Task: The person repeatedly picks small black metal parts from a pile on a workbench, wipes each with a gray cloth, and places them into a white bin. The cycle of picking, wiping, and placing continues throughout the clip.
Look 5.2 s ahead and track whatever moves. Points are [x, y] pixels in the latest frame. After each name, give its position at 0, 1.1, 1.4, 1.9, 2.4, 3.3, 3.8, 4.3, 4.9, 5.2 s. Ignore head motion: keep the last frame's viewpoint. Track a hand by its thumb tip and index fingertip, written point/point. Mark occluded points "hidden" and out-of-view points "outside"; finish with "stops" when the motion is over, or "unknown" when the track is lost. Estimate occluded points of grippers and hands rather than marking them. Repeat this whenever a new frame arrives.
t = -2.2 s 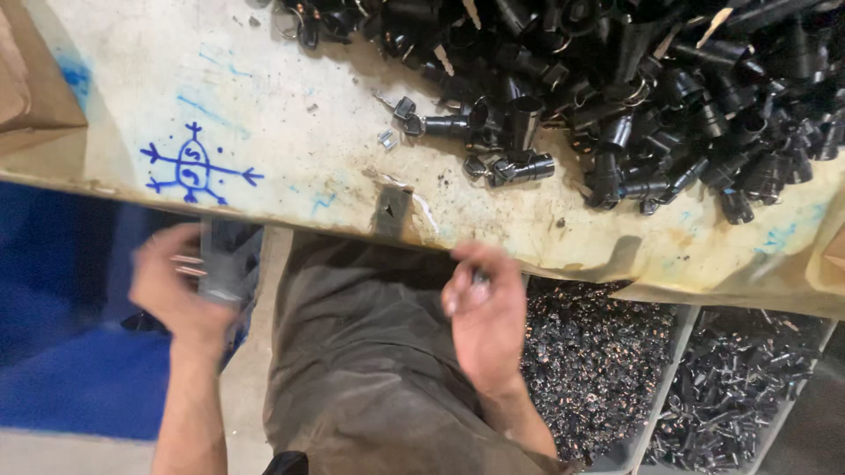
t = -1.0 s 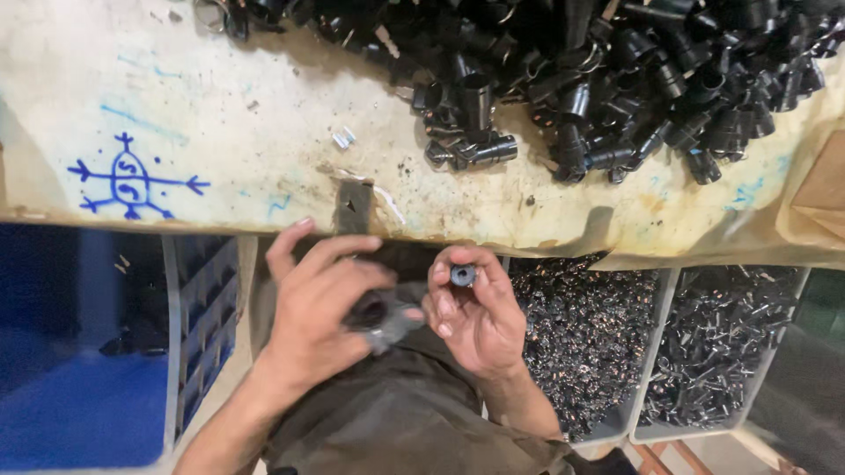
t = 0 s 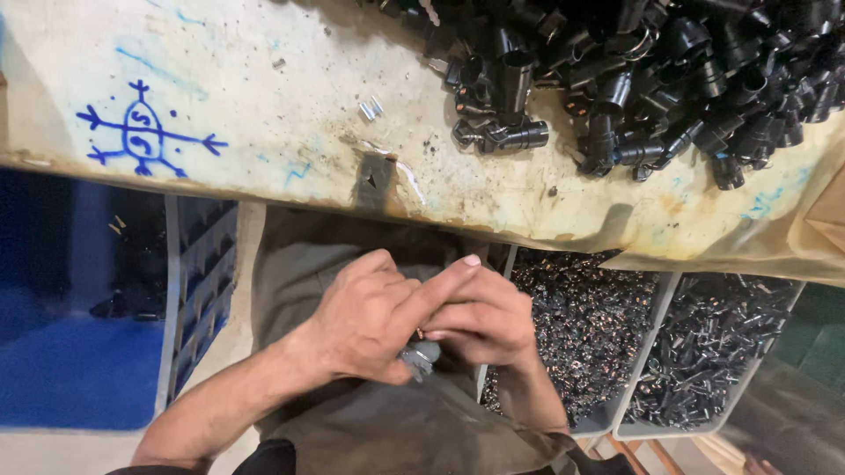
black lock barrel with keys: hidden hidden hidden hidden [432, 201] [413, 257] [405, 278] [431, 288] [210, 250] [113, 234]
small round black switch insert: hidden hidden hidden hidden hidden [636, 352] [546, 294] [457, 277] hidden hidden
small round black switch insert: hidden hidden hidden hidden hidden hidden hidden [517, 303] [461, 317] [486, 260]
left hand: [423, 349]/[466, 254] [164, 224]/[132, 215] [345, 243]/[313, 178] [469, 80]/[522, 43] [489, 205]/[475, 194] [390, 296]/[400, 277] [441, 283]/[431, 261] [439, 301]/[449, 264] [401, 342]/[444, 242] [151, 207]/[92, 190]
right hand: [421, 334]/[431, 318] [551, 278]/[607, 277] [550, 283]/[601, 279] [619, 283]/[633, 275] [676, 285]/[668, 273] [671, 347]/[668, 340] [571, 303]/[562, 282] [476, 289]/[476, 278] [428, 316]/[422, 301] [506, 271]/[486, 228]

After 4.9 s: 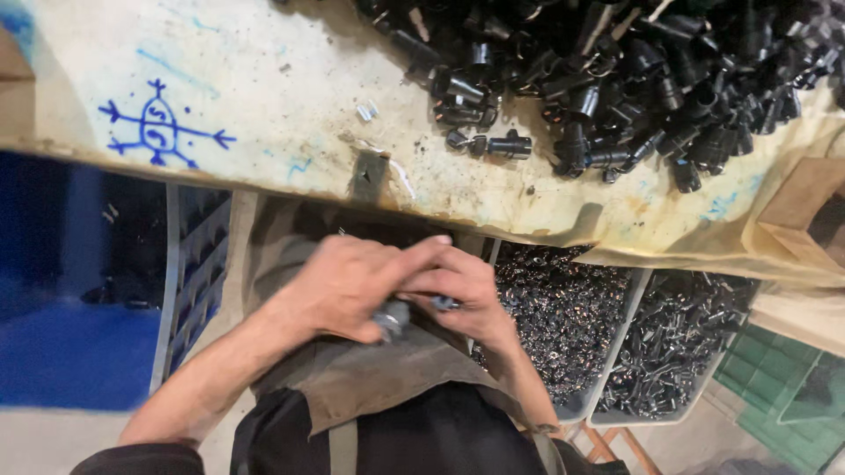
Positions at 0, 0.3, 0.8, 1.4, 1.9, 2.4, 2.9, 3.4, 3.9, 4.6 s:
black lock barrel with keys: [213, 237] [119, 220] hidden hidden hidden hidden hidden hidden hidden hidden
black lock barrel with keys: [461, 88] [461, 88] [431, 123] [380, 182] hidden hidden hidden hidden hidden hidden
small round black switch insert: [445, 302] [469, 250] [483, 262] [489, 254] hidden hidden hidden hidden hidden hidden
small round black switch insert: hidden hidden hidden hidden hidden [459, 261] [437, 263] [445, 252] [451, 263] [463, 253]
left hand: [390, 324]/[430, 233] [156, 195]/[99, 177] [445, 125]/[488, 83] [415, 227]/[412, 197] [412, 332]/[472, 233] [136, 199]/[97, 181] [392, 75]/[430, 33] [116, 224]/[108, 210] [446, 165]/[463, 106] [164, 228]/[185, 246]
right hand: [415, 301]/[410, 286] [486, 260]/[470, 222] [508, 267]/[483, 235] [514, 261]/[505, 241] [434, 303]/[438, 288] [482, 246]/[454, 233] [465, 271]/[428, 254] [463, 256]/[451, 237] [474, 258]/[457, 251] [483, 244]/[464, 239]

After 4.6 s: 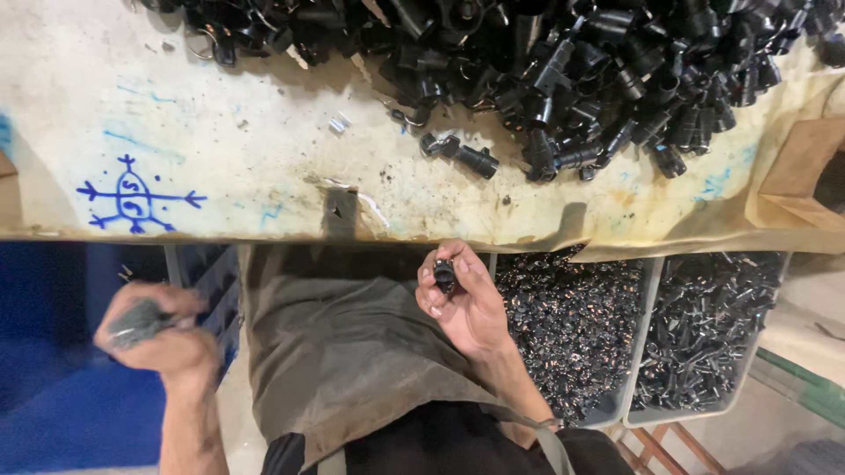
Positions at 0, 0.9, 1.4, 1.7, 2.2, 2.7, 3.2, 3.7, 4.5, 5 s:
black lock barrel with keys: [475, 161] [475, 161] [475, 161] [475, 161] [404, 239] [247, 265] [136, 283] hidden hidden hidden
black lock barrel with keys: hidden hidden hidden hidden hidden hidden hidden hidden [275, 250] [394, 306]
small round black switch insert: [445, 273] [450, 266] [456, 267] [454, 274] [494, 294] hidden hidden hidden hidden hidden
small round black switch insert: hidden hidden hidden hidden hidden hidden [431, 273] [430, 314] [440, 269] [438, 307]
left hand: [152, 290]/[177, 303] [45, 316]/[64, 314] [102, 273]/[105, 269] [371, 266]/[392, 209] [434, 251]/[430, 217] [412, 341]/[447, 250] [153, 252]/[119, 253] [415, 110]/[450, 49] [297, 243]/[318, 245] [402, 331]/[414, 261]
right hand: [463, 262]/[445, 258] [469, 256]/[450, 252] [477, 258]/[458, 252] [478, 262]/[458, 259] [516, 296]/[505, 284] [417, 322]/[419, 309] [443, 270]/[418, 250] [454, 303]/[430, 307] [463, 265]/[433, 255] [445, 317]/[460, 302]

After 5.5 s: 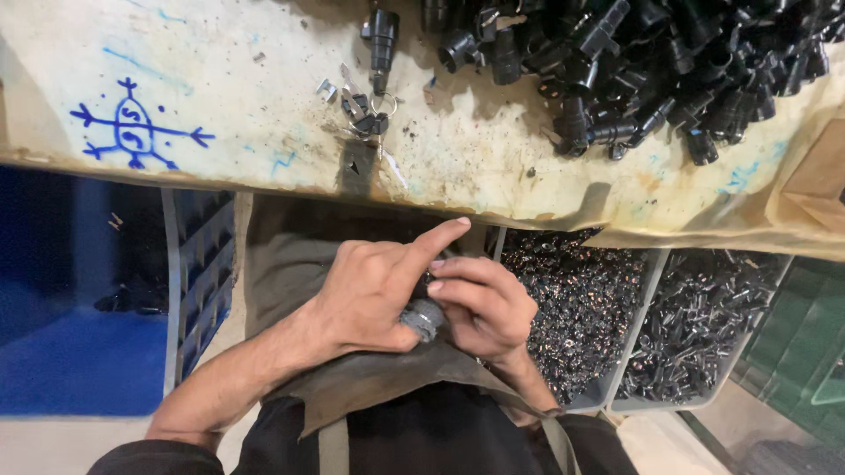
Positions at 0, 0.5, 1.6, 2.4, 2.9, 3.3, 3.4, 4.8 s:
black lock barrel with keys: [382, 40] [382, 40] [382, 40] [375, 243] [218, 245] [127, 246] hidden hidden
small round black switch insert: hidden hidden [487, 263] [461, 267] hidden hidden hidden hidden
left hand: [415, 321]/[458, 218] [390, 342]/[456, 237] [70, 201]/[49, 191] [411, 244]/[398, 211] [408, 330]/[458, 220] [173, 234]/[103, 192] [166, 239]/[122, 218] outside
right hand: [431, 285]/[438, 282] [423, 314]/[424, 301] [510, 237]/[470, 259] [483, 269]/[484, 246] [422, 292]/[420, 278] [517, 257]/[518, 237] [561, 264]/[580, 254] [610, 308]/[615, 301]

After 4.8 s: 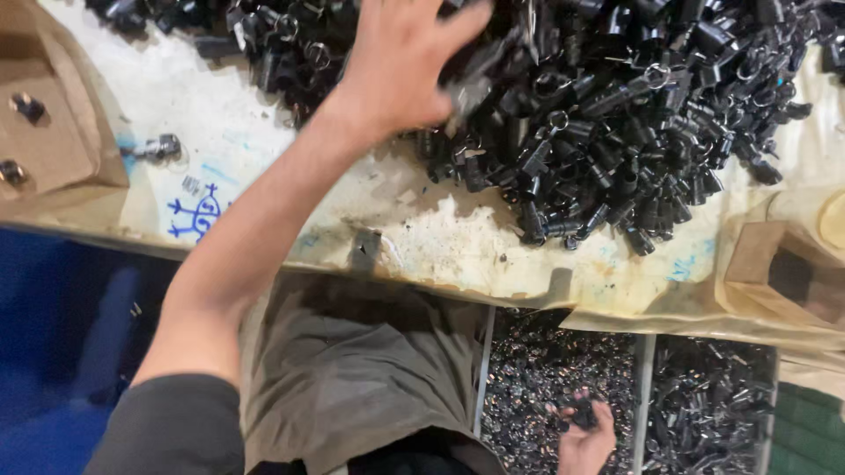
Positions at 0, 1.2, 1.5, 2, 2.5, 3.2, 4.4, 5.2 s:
black lock barrel with keys: hidden [410, 341] [422, 342] [287, 330] [179, 321] hidden hidden hidden
black lock barrel with keys: hidden hidden hidden [393, 315] [393, 315] [399, 331] [342, 352] hidden
small round black switch insert: [582, 413] [472, 339] [433, 340] hidden hidden hidden hidden hidden
small round black switch insert: hidden [469, 367] [474, 357] [482, 341] [489, 324] [485, 342] hidden hidden
left hand: [464, 81]/[486, 14] [435, 352]/[432, 324] [429, 380]/[436, 285] [391, 405]/[447, 311] [212, 297]/[175, 292] [403, 350]/[410, 320] [360, 391]/[371, 308] [314, 224]/[313, 180]
right hand: [600, 396]/[604, 389] [497, 335]/[477, 333] [449, 345]/[453, 337] [418, 380]/[417, 367] [510, 311]/[486, 313] [505, 343]/[497, 335] [411, 353]/[411, 339] [492, 310]/[468, 310]

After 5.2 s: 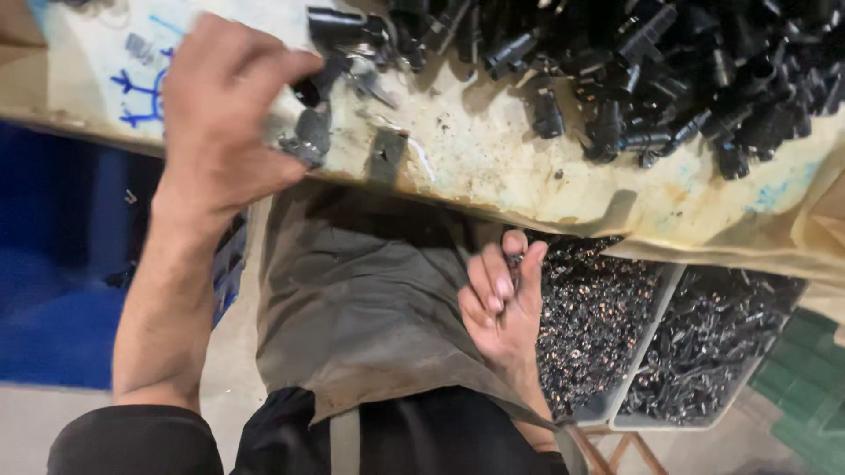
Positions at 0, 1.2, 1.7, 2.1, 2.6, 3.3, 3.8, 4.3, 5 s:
black lock barrel with keys: [338, 26] [338, 26] [338, 26] [338, 26] [377, 228] [218, 215] [165, 211] hidden hidden
small round black switch insert: hidden hidden [488, 231] [495, 250] [497, 257] hidden hidden hidden hidden
small round black switch insert: hidden hidden [486, 279] hidden hidden hidden [471, 250] [511, 291] [499, 274]
left hand: [319, 119]/[315, 52] [400, 354]/[469, 245] [186, 187]/[161, 185] [300, 89]/[309, 15] [392, 255]/[395, 197] [419, 328]/[475, 232] [196, 181]/[170, 168] outside [417, 283]/[439, 265]
right hand: [542, 245]/[512, 243] [429, 321]/[427, 309] [503, 237]/[480, 199] [523, 244]/[492, 217] [523, 260]/[499, 242] [435, 311]/[434, 294] [499, 237]/[484, 218] [540, 281]/[499, 280] [528, 285]/[515, 265]

